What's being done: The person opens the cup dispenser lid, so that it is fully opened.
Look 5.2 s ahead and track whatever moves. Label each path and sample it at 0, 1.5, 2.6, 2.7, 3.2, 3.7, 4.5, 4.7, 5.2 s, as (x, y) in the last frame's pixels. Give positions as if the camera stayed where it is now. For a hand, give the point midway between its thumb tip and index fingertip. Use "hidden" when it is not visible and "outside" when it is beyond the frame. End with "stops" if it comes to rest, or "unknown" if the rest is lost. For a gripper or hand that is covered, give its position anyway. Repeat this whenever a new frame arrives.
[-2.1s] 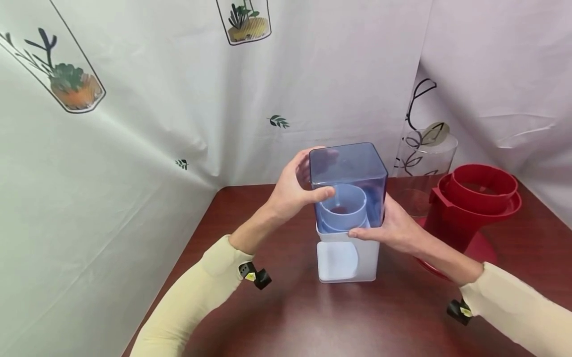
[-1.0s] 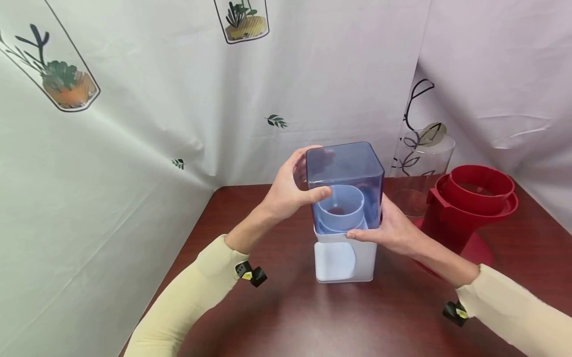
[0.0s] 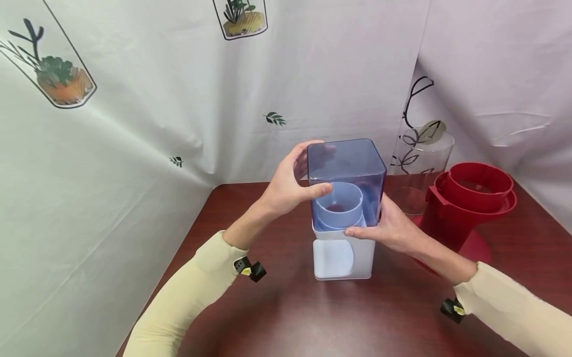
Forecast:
translucent blue dispenser lid: (347, 183) (343, 181) (325, 157) (321, 154) (296, 148) (278, 156) (271, 176) (271, 178) (269, 185)
left hand: (326, 165) (321, 162) (300, 133) (296, 130) (272, 126) (255, 140) (252, 166) (253, 169) (251, 175)

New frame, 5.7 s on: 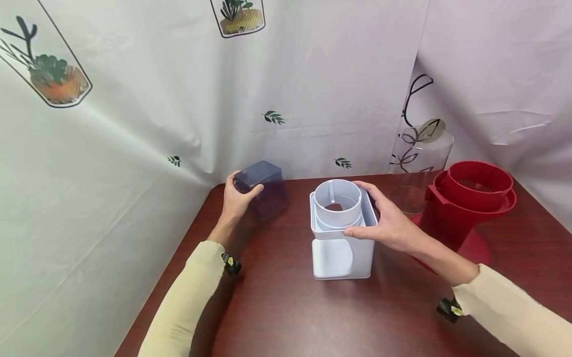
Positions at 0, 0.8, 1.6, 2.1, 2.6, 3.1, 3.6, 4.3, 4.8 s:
white cup dispenser base: (342, 232) (342, 232) (343, 232) (342, 233) (342, 232) (343, 232) (337, 219) (319, 194) (312, 188)
left hand: (245, 179) (240, 184) (239, 190) stops
right hand: (347, 208) (347, 208) (348, 208) (348, 207) (350, 207) (349, 211) (344, 196) (326, 174) (316, 169)

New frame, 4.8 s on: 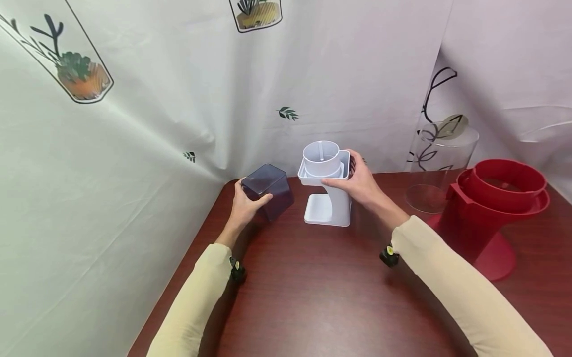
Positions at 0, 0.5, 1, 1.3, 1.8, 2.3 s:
right hand: (332, 165) (327, 162) stops

